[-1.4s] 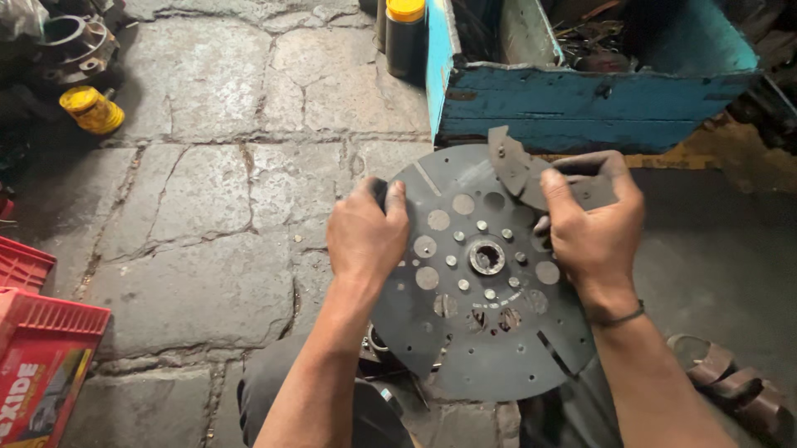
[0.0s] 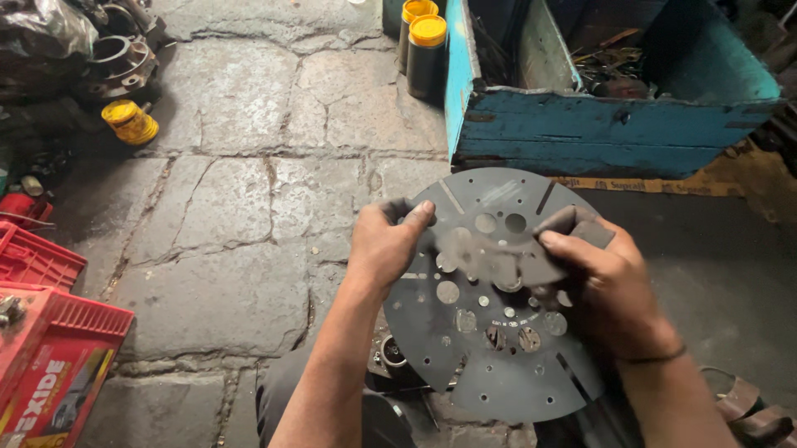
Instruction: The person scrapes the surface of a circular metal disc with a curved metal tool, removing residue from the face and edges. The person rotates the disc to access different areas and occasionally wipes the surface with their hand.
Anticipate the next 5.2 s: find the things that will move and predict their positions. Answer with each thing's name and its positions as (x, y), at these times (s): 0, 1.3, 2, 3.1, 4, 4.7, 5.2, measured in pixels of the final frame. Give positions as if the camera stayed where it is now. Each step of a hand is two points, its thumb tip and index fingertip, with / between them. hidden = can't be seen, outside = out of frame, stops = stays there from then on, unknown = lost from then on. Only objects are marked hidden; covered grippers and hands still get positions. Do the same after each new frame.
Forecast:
grey perforated metal clutch disc: (501, 276) (491, 282) (486, 280) stops
curved flat metal scraper with rivets: (526, 259) (691, 291) (650, 321) (660, 303) (664, 306) (660, 292) (640, 295)
left hand: (430, 207)/(431, 216) (414, 212)/(402, 208) (423, 216)/(397, 206) stops
right hand: (552, 235)/(542, 233) (717, 296)/(713, 277) (679, 318)/(671, 309) (705, 287)/(698, 285) (707, 286)/(699, 284) (702, 280)/(696, 278) (673, 275)/(669, 270)

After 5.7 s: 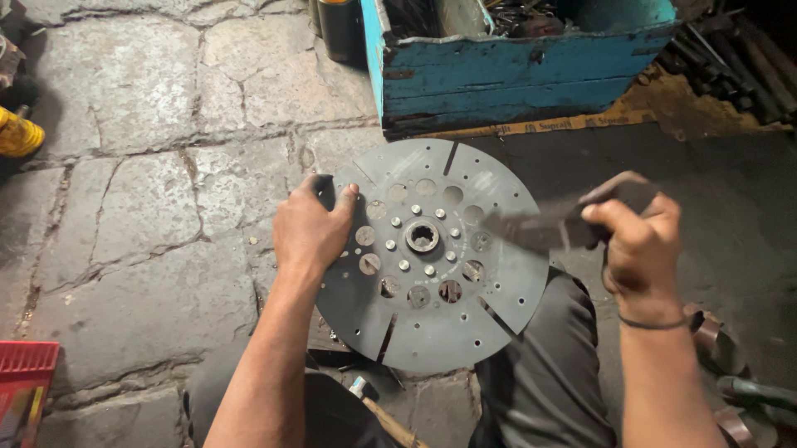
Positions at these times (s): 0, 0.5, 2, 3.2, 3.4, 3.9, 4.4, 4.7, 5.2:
curved flat metal scraper with rivets: (567, 227) (556, 231) (611, 253) (624, 250) (610, 253) (614, 247) (595, 239) (571, 240) (558, 241)
right hand: (597, 211)/(591, 203) (579, 216)/(577, 218) (591, 253)/(585, 244) (609, 246)/(607, 236) (598, 253)/(596, 243) (606, 248)/(604, 236) (579, 239)/(580, 226) (548, 240)/(540, 228) (540, 238)/(532, 229)

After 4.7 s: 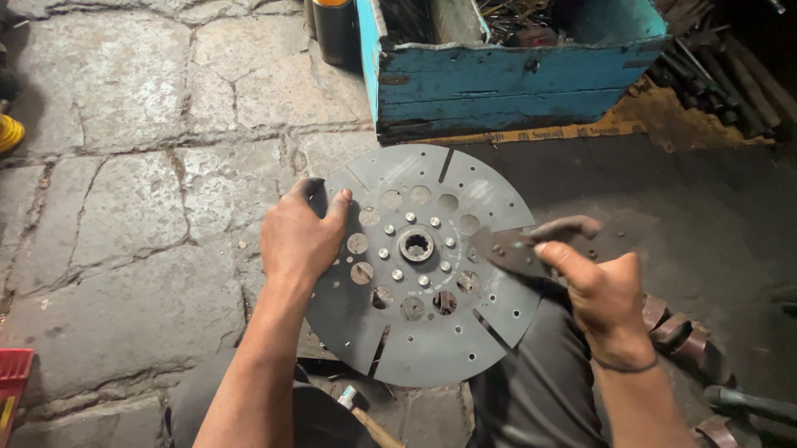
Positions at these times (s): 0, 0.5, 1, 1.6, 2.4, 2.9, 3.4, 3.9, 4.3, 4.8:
curved flat metal scraper with rivets: (567, 249) (553, 250) (556, 241) (541, 243) (534, 249) (558, 255) (570, 253) (581, 267) (583, 256) (597, 255)
right hand: (543, 249)/(536, 236) (536, 247)/(527, 238) (543, 238)/(536, 229) (523, 243)/(516, 232) (518, 248)/(509, 240) (540, 256)/(533, 248) (552, 253)/(546, 241) (569, 264)/(560, 256) (578, 256)/(570, 248) (595, 252)/(589, 240)

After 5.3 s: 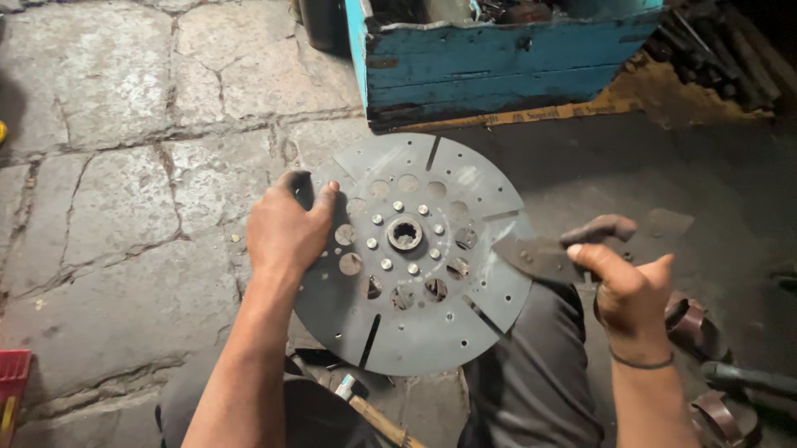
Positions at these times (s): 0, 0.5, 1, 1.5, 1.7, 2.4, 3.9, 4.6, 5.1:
curved flat metal scraper with rivets: (595, 251) (583, 259) (590, 257) (582, 249) (563, 265) (580, 261) (587, 240) (566, 262) (579, 255)
right hand: (590, 253)/(586, 241) (579, 264)/(574, 251) (583, 260)/(573, 249) (583, 251)/(572, 234) (560, 267)/(544, 253) (572, 260)/(556, 250) (586, 241)/(571, 228) (549, 262)/(536, 256) (563, 253)/(551, 243)

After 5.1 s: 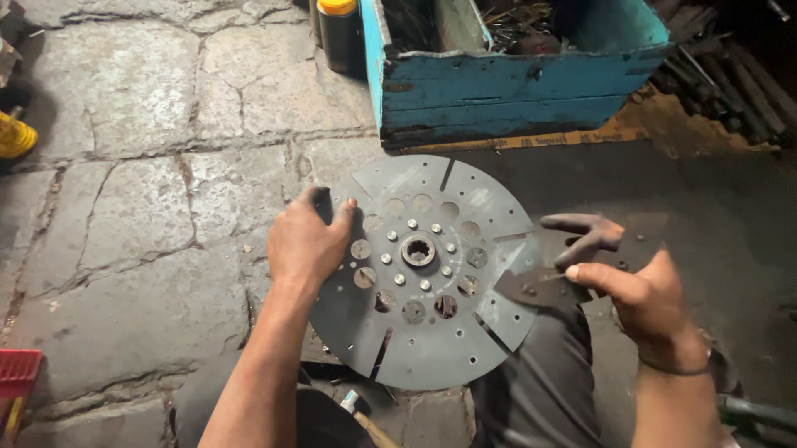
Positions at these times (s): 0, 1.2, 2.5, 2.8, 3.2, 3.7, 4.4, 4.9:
curved flat metal scraper with rivets: (585, 273) (582, 261) (599, 273) (592, 287) (605, 259) (615, 255) (599, 275) (601, 272)
right hand: (569, 271)/(558, 260) (571, 262)/(549, 233) (585, 272)/(580, 264) (583, 278)/(574, 269) (605, 258)/(597, 246) (608, 251)/(604, 245) (593, 273)/(587, 266) (591, 267)/(584, 258)

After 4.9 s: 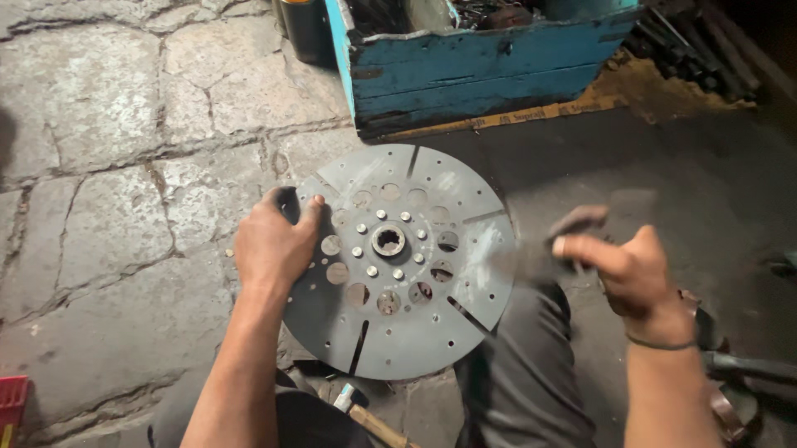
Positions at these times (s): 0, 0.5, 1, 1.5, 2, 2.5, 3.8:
curved flat metal scraper with rivets: (575, 248) (570, 250) (561, 256) (557, 258) (552, 258) (562, 251) (596, 244)
right hand: (565, 244)/(558, 236) (565, 246)/(559, 241) (554, 258)/(546, 252) (547, 257)/(539, 249) (540, 253)/(532, 248) (545, 243)/(545, 236) (577, 234)/(572, 230)

